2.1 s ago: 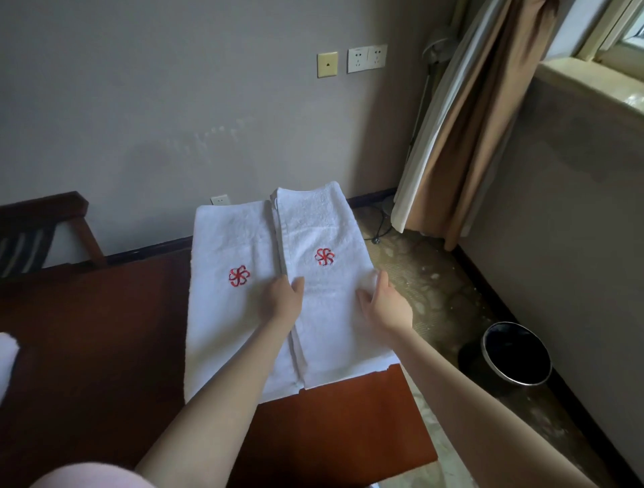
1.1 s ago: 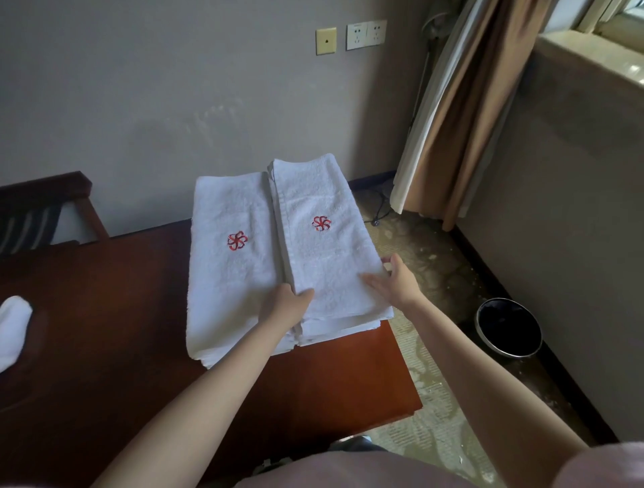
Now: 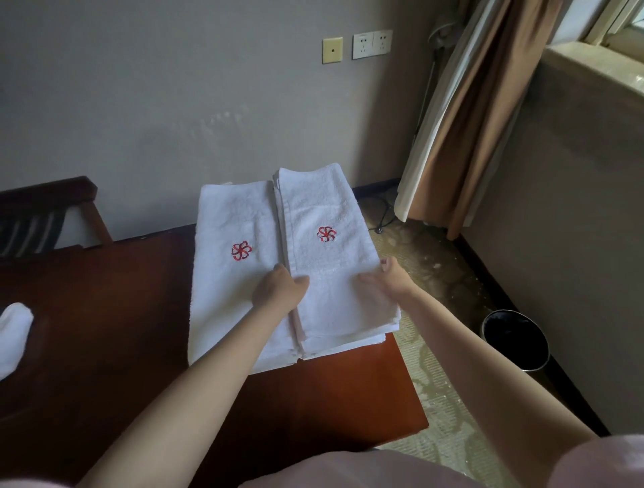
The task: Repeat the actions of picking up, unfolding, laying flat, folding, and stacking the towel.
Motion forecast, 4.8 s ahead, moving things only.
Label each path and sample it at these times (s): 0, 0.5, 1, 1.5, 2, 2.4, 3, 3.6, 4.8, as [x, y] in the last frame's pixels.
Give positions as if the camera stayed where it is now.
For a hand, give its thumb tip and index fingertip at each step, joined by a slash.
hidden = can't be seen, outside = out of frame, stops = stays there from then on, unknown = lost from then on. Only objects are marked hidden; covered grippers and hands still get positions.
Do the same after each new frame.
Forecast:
white towel with red flower logo: [331, 254] [331, 257] [334, 265] [331, 254] [333, 260] [354, 243] stops
white towel with red flower logo: [13, 337] [13, 337] [13, 337] [13, 337] [13, 337] [13, 337] [13, 337] [13, 337] outside
left hand: [302, 274]/[283, 279] [287, 205]/[279, 213] [291, 182]/[273, 186] [279, 171]/[273, 173] [282, 180]/[266, 172] [310, 222]/[301, 201] [326, 336]/[316, 300] [287, 280]/[290, 272] outside
right hand: [356, 274]/[377, 264] [343, 213]/[354, 220] [324, 175]/[334, 179] [328, 164]/[333, 164] [330, 179]/[341, 169] [327, 216]/[327, 198] [350, 300]/[349, 277] [325, 283]/[325, 263] outside

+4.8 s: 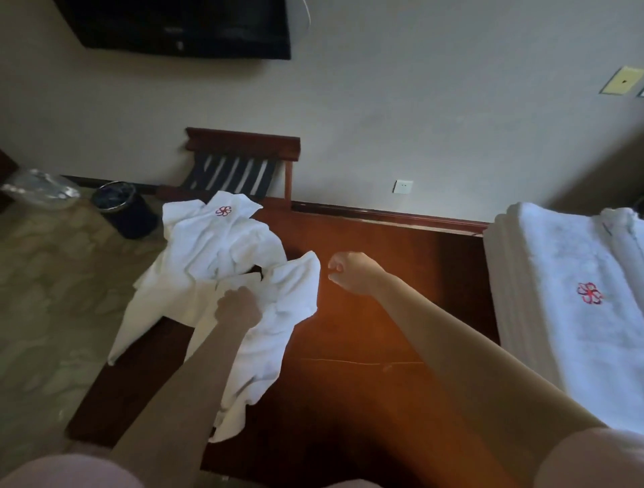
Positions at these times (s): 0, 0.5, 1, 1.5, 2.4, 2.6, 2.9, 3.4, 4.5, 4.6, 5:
white towel with red flower logo: [264, 332] [282, 334] [387, 302] [387, 321] [346, 351] [363, 369] [372, 376] [388, 369] [380, 347] [385, 339] [378, 288]
left hand: [256, 304]/[242, 291] [310, 244]/[296, 262] [416, 204]/[397, 236] [377, 197]/[369, 226] [368, 322]/[348, 295] [371, 331]/[353, 311] [362, 339]/[352, 340] [437, 308]/[425, 248] [384, 260]/[357, 221] [376, 262]/[354, 208] [345, 180]/[335, 167]
right hand: [330, 271]/[329, 263] [302, 289]/[304, 271] [444, 244]/[442, 267] [381, 348]/[376, 340] [400, 328]/[404, 339] [397, 303]/[406, 311] [410, 300]/[403, 300] [442, 252]/[455, 261] [471, 278]/[477, 294] [476, 251]/[481, 267] [451, 158]/[456, 164]

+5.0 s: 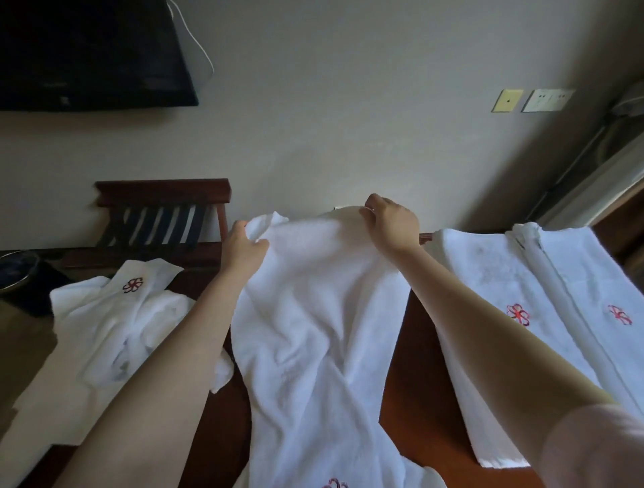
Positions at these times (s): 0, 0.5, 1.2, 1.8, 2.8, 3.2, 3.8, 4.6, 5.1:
white towel with red flower logo: [317, 352] [310, 363] [314, 410] [319, 432] [343, 460] [349, 458] [332, 394] [335, 362] [331, 356]
left hand: [262, 239]/[251, 225] [259, 245]/[238, 246] [270, 398]/[253, 414] outside outside [310, 407]/[303, 401] [296, 277]/[293, 277] [299, 271]/[289, 268] [267, 261]/[264, 243]
right hand: [366, 204]/[372, 208] [348, 246]/[352, 237] [385, 398]/[389, 398] outside outside [392, 419]/[396, 411] [360, 279]/[365, 282] [347, 272]/[353, 260] [384, 252]/[377, 241]

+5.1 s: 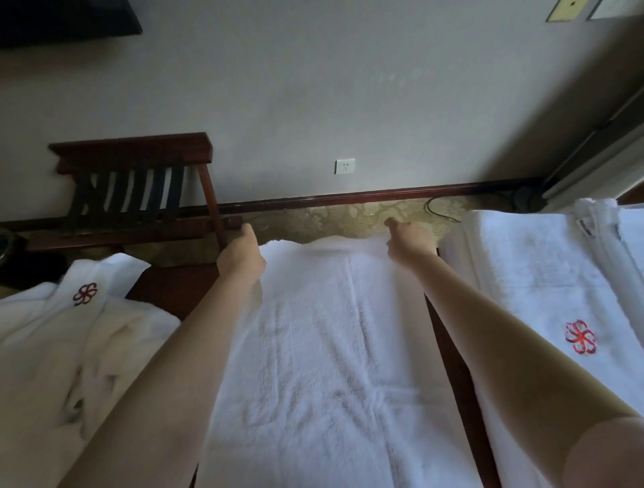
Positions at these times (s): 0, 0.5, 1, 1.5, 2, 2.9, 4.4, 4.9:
white towel with red flower logo: [332, 372] [335, 428] [340, 450] [341, 438] [343, 447] [342, 455] [333, 433] [333, 439]
left hand: [248, 254]/[244, 230] [202, 317]/[213, 310] [219, 388]/[204, 386] [240, 362]/[243, 372] [224, 349]/[213, 356] [227, 377]/[217, 381] [218, 318]/[216, 307] [205, 317]/[195, 322]
right hand: [398, 239]/[390, 222] [443, 308]/[430, 309] [424, 367]/[442, 357] [415, 360]/[421, 366] [451, 345]/[454, 350] [393, 387]/[388, 376] [318, 376]/[328, 359] [320, 375]/[328, 361]

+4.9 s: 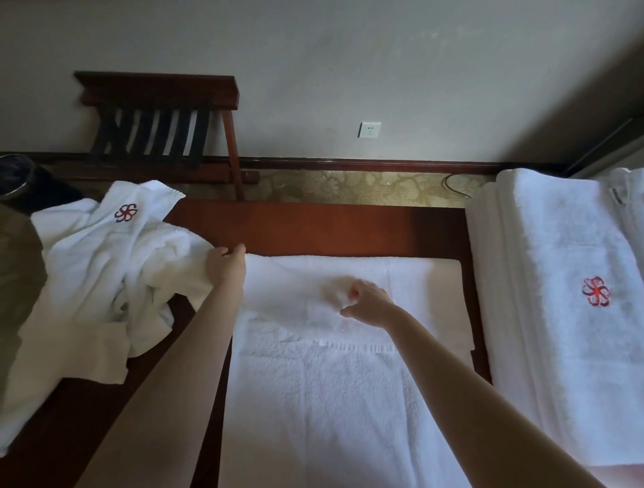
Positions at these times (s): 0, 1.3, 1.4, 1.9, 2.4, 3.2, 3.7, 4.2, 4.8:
white towel with red flower logo: [342, 372] [346, 377] [346, 377] [346, 377] [346, 377] [346, 377] [348, 368] [352, 365] [368, 376]
left hand: [239, 247]/[228, 251] [290, 351]/[298, 345] [273, 344]/[282, 340] [251, 350]/[256, 347] [320, 304]/[324, 281] [282, 263]/[263, 244] [275, 262]/[266, 255] [259, 246]/[257, 242] [258, 243]/[257, 239]
right hand: [342, 310]/[350, 299] [410, 363]/[413, 345] [427, 362]/[426, 345] [462, 382]/[451, 369] [357, 308]/[358, 276] [413, 275]/[421, 253] [416, 263]/[420, 254] [438, 246]/[444, 249] [480, 251]/[482, 250]

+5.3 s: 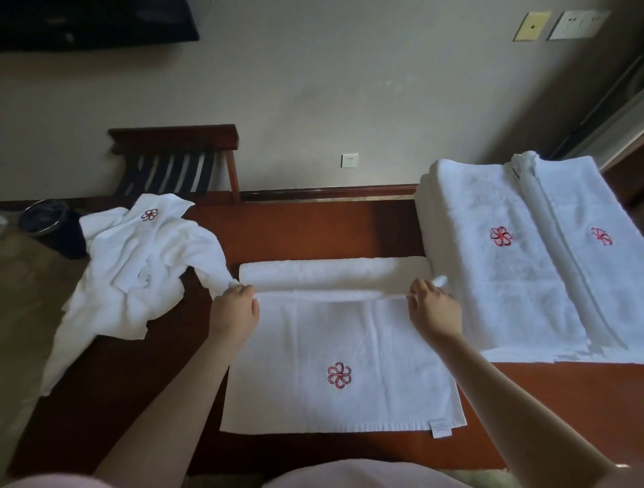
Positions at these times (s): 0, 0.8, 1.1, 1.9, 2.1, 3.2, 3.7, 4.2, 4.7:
white towel with red flower logo: [339, 342] [336, 342] [336, 342] [336, 342] [336, 342] [336, 342] [336, 342] [337, 344] [333, 320]
left hand: [251, 298]/[248, 300] [301, 327]/[298, 323] [328, 342]/[334, 317] [324, 295]/[323, 283] [328, 295]/[324, 279] [278, 318]/[274, 301] [304, 394]/[302, 380] [280, 429]/[283, 414] [261, 349]/[264, 347]
right hand: [417, 299]/[418, 299] [387, 338]/[386, 325] [372, 345]/[359, 323] [351, 292]/[353, 271] [385, 287]/[395, 270] [363, 317]/[360, 295] [367, 408]/[363, 384] [401, 420]/[380, 399] [421, 353]/[420, 349]

